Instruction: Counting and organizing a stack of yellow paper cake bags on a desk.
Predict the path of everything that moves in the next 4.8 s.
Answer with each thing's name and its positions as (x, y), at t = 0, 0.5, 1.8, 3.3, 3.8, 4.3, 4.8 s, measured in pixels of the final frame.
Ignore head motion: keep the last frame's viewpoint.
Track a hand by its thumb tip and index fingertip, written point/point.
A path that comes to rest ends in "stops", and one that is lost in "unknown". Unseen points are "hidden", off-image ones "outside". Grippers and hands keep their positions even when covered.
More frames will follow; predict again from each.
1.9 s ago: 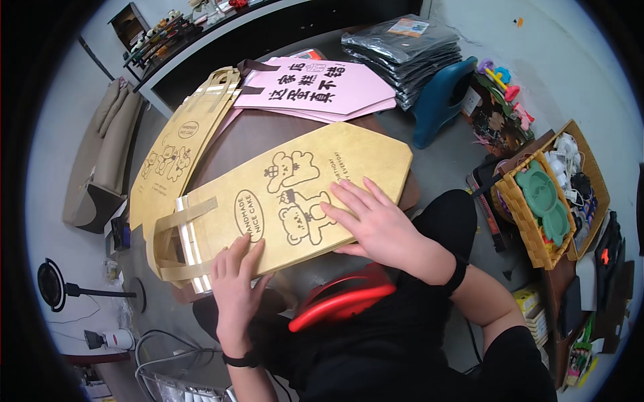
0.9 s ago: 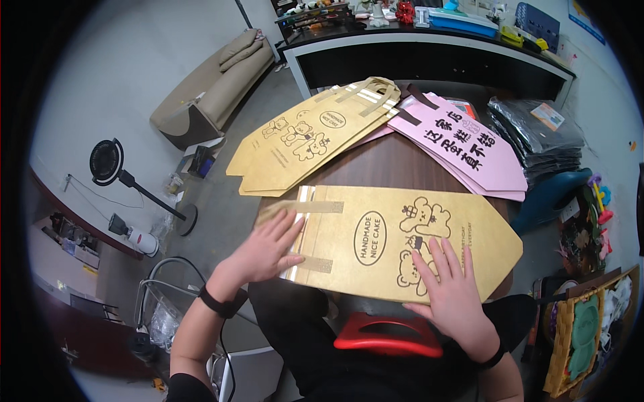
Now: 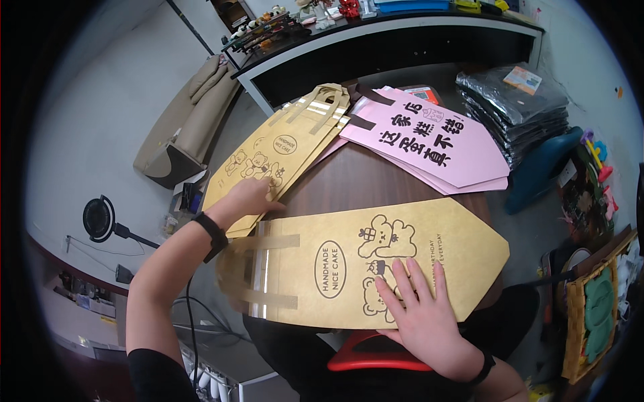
yellow cake bag: (272, 159) (270, 157) (347, 68) (357, 261) stops
left hand: (278, 209)/(263, 188) (252, 193)/(252, 190) (296, 179)/(290, 160) (276, 299)/(290, 286) (284, 312)/(291, 290) (301, 310)/(309, 286) (298, 313)/(305, 288)
right hand: (370, 332)/(371, 280) (370, 334)/(370, 281) (457, 200)/(453, 159) (455, 307)/(454, 280) (447, 318)/(447, 288) (418, 316)/(416, 278) (414, 320)/(414, 282)

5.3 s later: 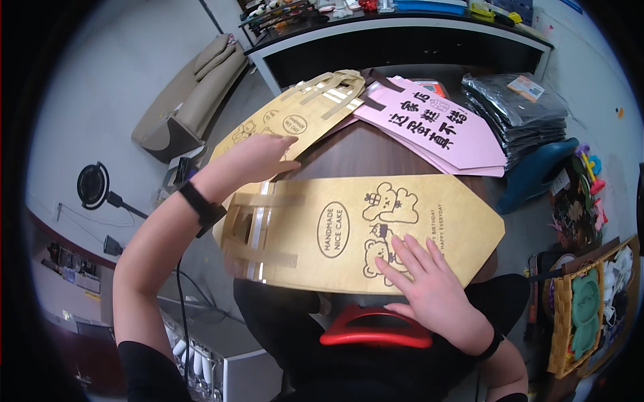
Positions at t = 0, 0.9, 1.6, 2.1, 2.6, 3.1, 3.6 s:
yellow cake bag: (282, 129) (283, 128) (331, 37) (381, 86) (359, 208) (360, 219) (363, 224)
left hand: (288, 166)/(288, 141) (244, 139)/(245, 139) (261, 95)/(257, 82) (255, 182)/(215, 166) (284, 261)/(274, 231) (270, 269)/(281, 256) (286, 281)/(295, 255)
right hand: (380, 309)/(371, 259) (374, 312)/(362, 260) (432, 230)/(477, 165) (512, 185)/(507, 167) (479, 256)/(467, 253) (482, 257)/(461, 248) (459, 269)/(447, 242)

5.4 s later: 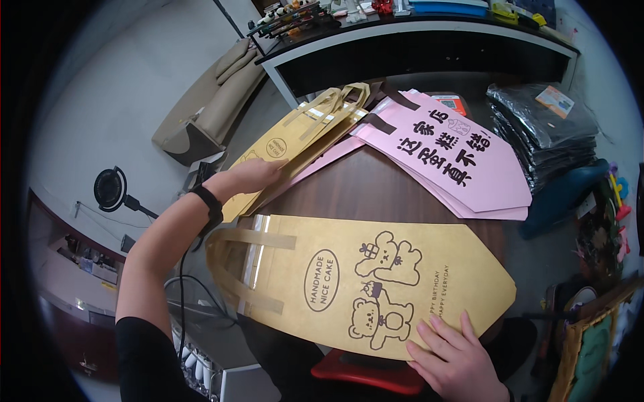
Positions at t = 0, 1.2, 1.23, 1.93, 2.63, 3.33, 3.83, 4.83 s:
pair of yellow cake bags: (282, 153) (256, 115) (255, 108) (290, 35) (309, 173) (289, 234) (332, 291) (363, 258)
left hand: (272, 176)/(277, 163) (214, 141)/(216, 131) (209, 139)/(211, 129) (227, 98)/(224, 84) (264, 278)/(261, 258) (268, 304)/(264, 288) (276, 314)/(294, 302) (299, 228)/(316, 207)
right hand: (411, 362)/(409, 343) (404, 352)/(404, 332) (405, 351)/(404, 332) (521, 234)/(572, 134) (505, 240)/(500, 203) (463, 275)/(424, 263) (448, 353)/(439, 316) (418, 343)/(441, 291)

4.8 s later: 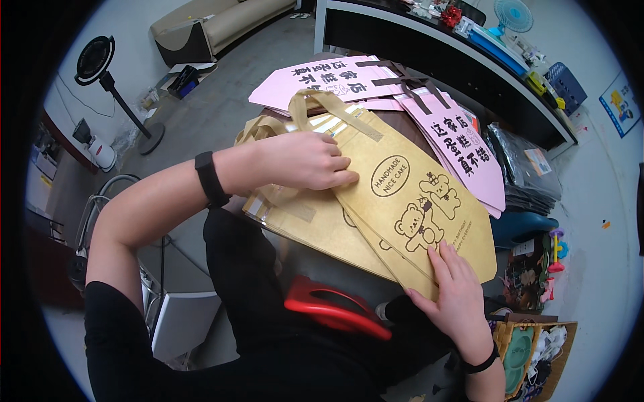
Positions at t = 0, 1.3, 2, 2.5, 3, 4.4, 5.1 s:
stack of yellow cake bags: (322, 229) (322, 229) (322, 229) (372, 209) (371, 205) (366, 222) (380, 173)
pair of yellow cake bags: (401, 193) (379, 208) (382, 205) (383, 196) (379, 202) hidden hidden
left hand: (332, 150)/(358, 139) (293, 242)/(316, 225) (287, 221)/(304, 209) (288, 209)/(309, 200) (292, 226)/(308, 215) (291, 184)/(310, 149) (292, 145)/(317, 98)
right hand: (398, 291)/(428, 248) (400, 286)/(420, 254) (400, 292)/(417, 248) (417, 279)/(427, 238) (402, 283)/(421, 248) (420, 228)/(428, 201) (417, 226)/(430, 187)

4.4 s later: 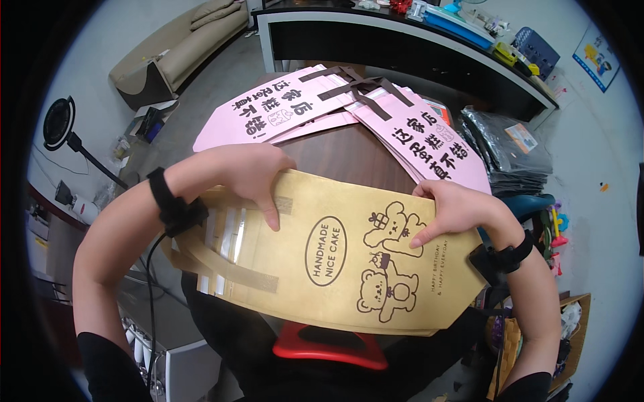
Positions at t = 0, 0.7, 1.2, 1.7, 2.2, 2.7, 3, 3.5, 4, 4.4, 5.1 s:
stack of yellow cake bags: (342, 253) (342, 205) (340, 204) (335, 204) (342, 211) (336, 201) (333, 206) (333, 213) (336, 212) stops
left hand: (255, 229)/(270, 184) (243, 192)/(258, 134) (245, 183)/(260, 119) (308, 185)/(303, 126) (319, 198)/(314, 119) (321, 152)/(286, 99) (281, 159)/(250, 108) (282, 171)/(254, 120) (286, 176)/(262, 122) (290, 174)/(265, 122) (291, 173)/(264, 121)
right hand: (401, 249)/(408, 214) (391, 260)/(403, 208) (370, 228)/(399, 180) (351, 197)/(397, 158) (396, 146)/(428, 154) (391, 152)/(415, 173) (397, 149)/(415, 162) (402, 155)/(418, 173) (408, 155)/(425, 177) (408, 156)/(427, 178) (402, 157)/(423, 180)

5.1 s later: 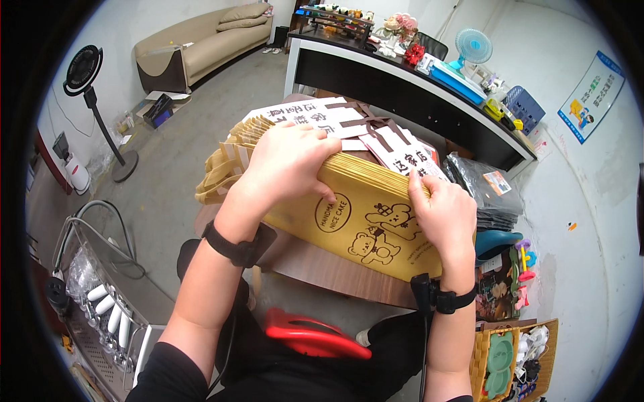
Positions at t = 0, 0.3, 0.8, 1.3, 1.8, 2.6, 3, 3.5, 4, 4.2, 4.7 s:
stack of yellow cake bags: (347, 215) (347, 216) (346, 216) (344, 217) (344, 218) (344, 218) (344, 217) (346, 217) (342, 217) (348, 217) (327, 225)
left hand: (316, 177)/(305, 132) (314, 178)/(303, 133) (309, 182)/(300, 138) (306, 184)/(298, 142) (306, 185)/(300, 144) (302, 189)/(297, 149) (301, 190)/(297, 151) (306, 189)/(301, 151) (302, 196)/(299, 158) (293, 199)/(292, 166) (257, 187)/(253, 148)
right hand: (401, 178)/(413, 200) (399, 173)/(410, 196) (397, 175)/(405, 195) (385, 181)/(398, 197) (373, 193)/(391, 201) (358, 217)/(382, 210) (353, 228)/(376, 215) (355, 249)/(374, 225) (368, 269)/(383, 240) (354, 251)/(374, 224) (325, 216)/(355, 190)

